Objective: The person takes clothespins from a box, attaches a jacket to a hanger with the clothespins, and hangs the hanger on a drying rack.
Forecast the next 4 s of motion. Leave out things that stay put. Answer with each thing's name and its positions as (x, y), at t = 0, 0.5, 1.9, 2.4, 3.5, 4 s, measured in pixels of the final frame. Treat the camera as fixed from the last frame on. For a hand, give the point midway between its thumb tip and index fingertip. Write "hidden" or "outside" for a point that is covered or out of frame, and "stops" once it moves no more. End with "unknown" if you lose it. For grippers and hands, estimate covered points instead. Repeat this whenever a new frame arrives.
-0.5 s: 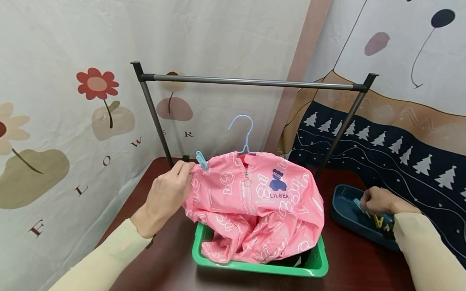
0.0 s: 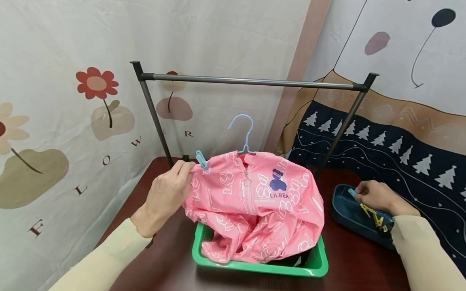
light blue clothespin: (352, 192) (349, 187) (339, 178) (331, 176) (321, 167) (313, 161)
right hand: (352, 196) (347, 191) (334, 179) (329, 176) (322, 164) (314, 159)

